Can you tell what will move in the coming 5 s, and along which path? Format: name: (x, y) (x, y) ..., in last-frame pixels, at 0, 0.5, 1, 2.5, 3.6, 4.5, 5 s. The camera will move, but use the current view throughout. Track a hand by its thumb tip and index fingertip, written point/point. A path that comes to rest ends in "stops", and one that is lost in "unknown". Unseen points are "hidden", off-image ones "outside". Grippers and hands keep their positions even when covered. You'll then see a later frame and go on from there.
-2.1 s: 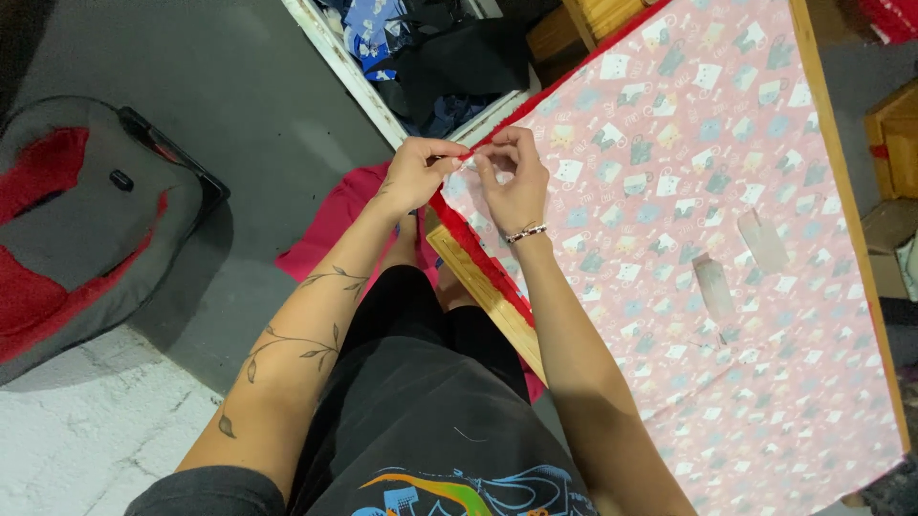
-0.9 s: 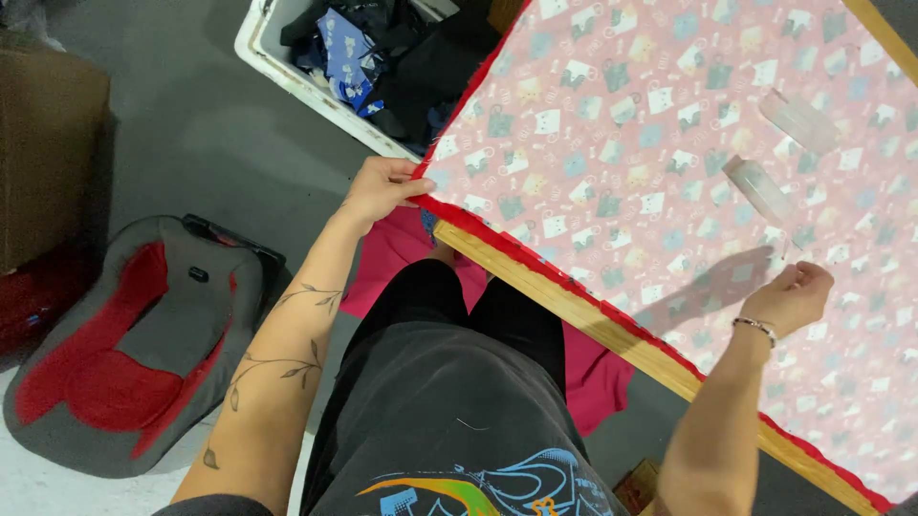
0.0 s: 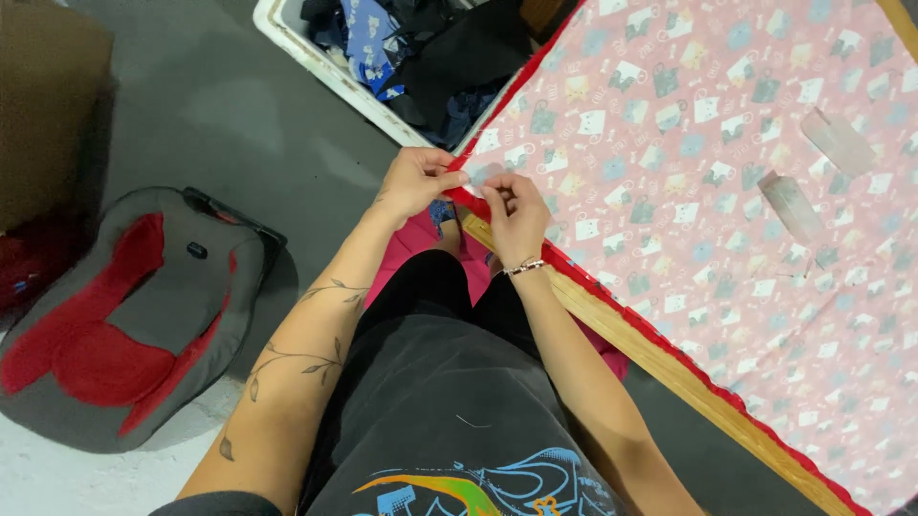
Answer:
small sewing pin: hidden hidden hidden (782, 288) (548, 250) stops
left hand: (469, 177)/(463, 166) (474, 170)/(470, 161) (472, 177)/(470, 175) (595, 278)/(619, 258) (542, 281)/(553, 250) (533, 265)/(543, 241) (525, 266)/(541, 238)
right hand: (486, 185)/(491, 184) (475, 192)/(479, 191) (483, 192)/(500, 185) (767, 303)/(786, 293) (555, 255)/(556, 252) (548, 250)/(548, 247) (543, 251)/(569, 244)

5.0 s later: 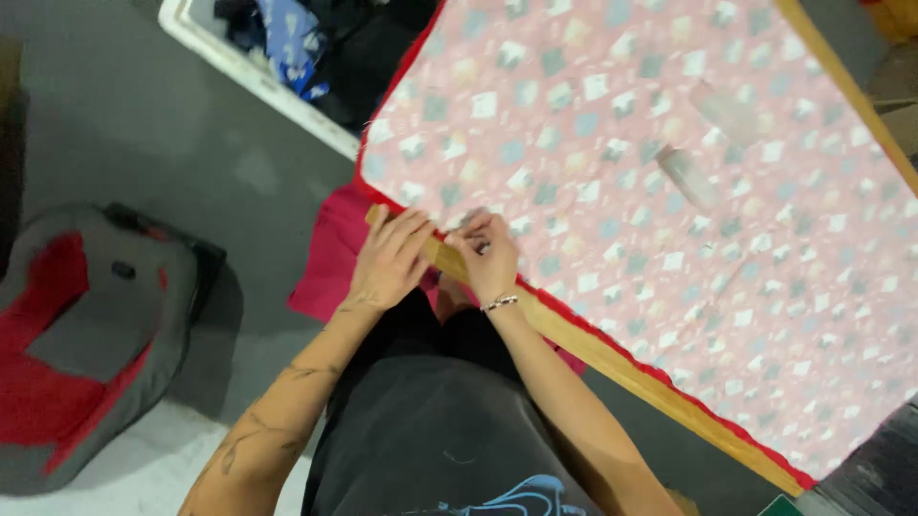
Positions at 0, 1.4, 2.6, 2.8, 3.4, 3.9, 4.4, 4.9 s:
small sewing pin: hidden (727, 278) (537, 291) (534, 289) (526, 284) (527, 288) (533, 287) hidden
left hand: (426, 253)/(434, 223) (541, 331)/(556, 296) (535, 295)/(514, 282) (535, 293)/(511, 281) (523, 290)/(507, 280) (533, 285)/(515, 282) (515, 269)/(498, 269) (516, 273)/(505, 273)
right hand: (444, 237)/(469, 228) (717, 273)/(725, 272) (537, 292)/(539, 286) (534, 292)/(538, 290) (531, 291)/(534, 287) (533, 291)/(536, 290) (537, 288)/(546, 284) (677, 272)/(689, 273)

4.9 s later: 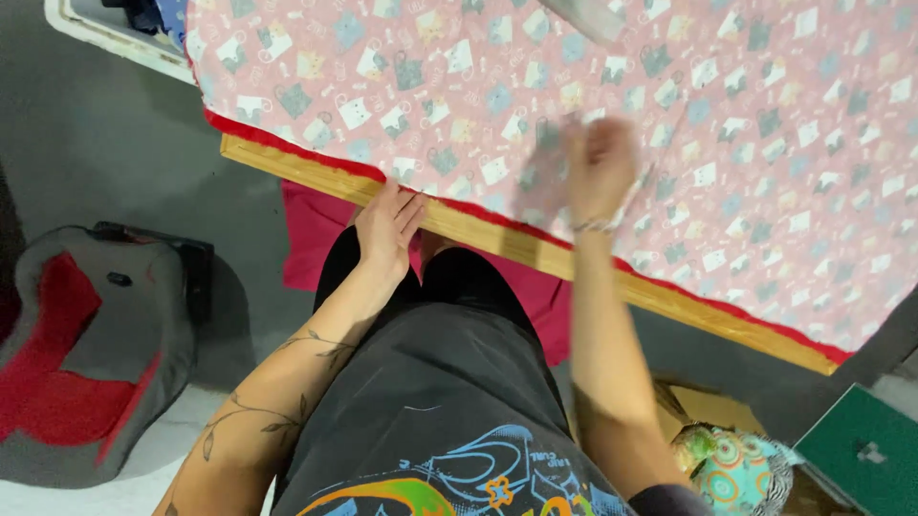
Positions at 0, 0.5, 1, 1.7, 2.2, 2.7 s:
small sewing pin: hidden (610, 130) (510, 222) (505, 225) (504, 215) hidden
left hand: (389, 178)/(396, 185) (525, 210)/(511, 215) (506, 215)/(493, 225) (494, 211)/(494, 219) (492, 208)/(491, 215) (490, 207)/(495, 229)
right hand: (577, 131)/(591, 128) (609, 137)/(608, 140) (518, 228)/(521, 221) (508, 223)/(509, 222) (501, 214)/(534, 214) (529, 180)/(553, 194)

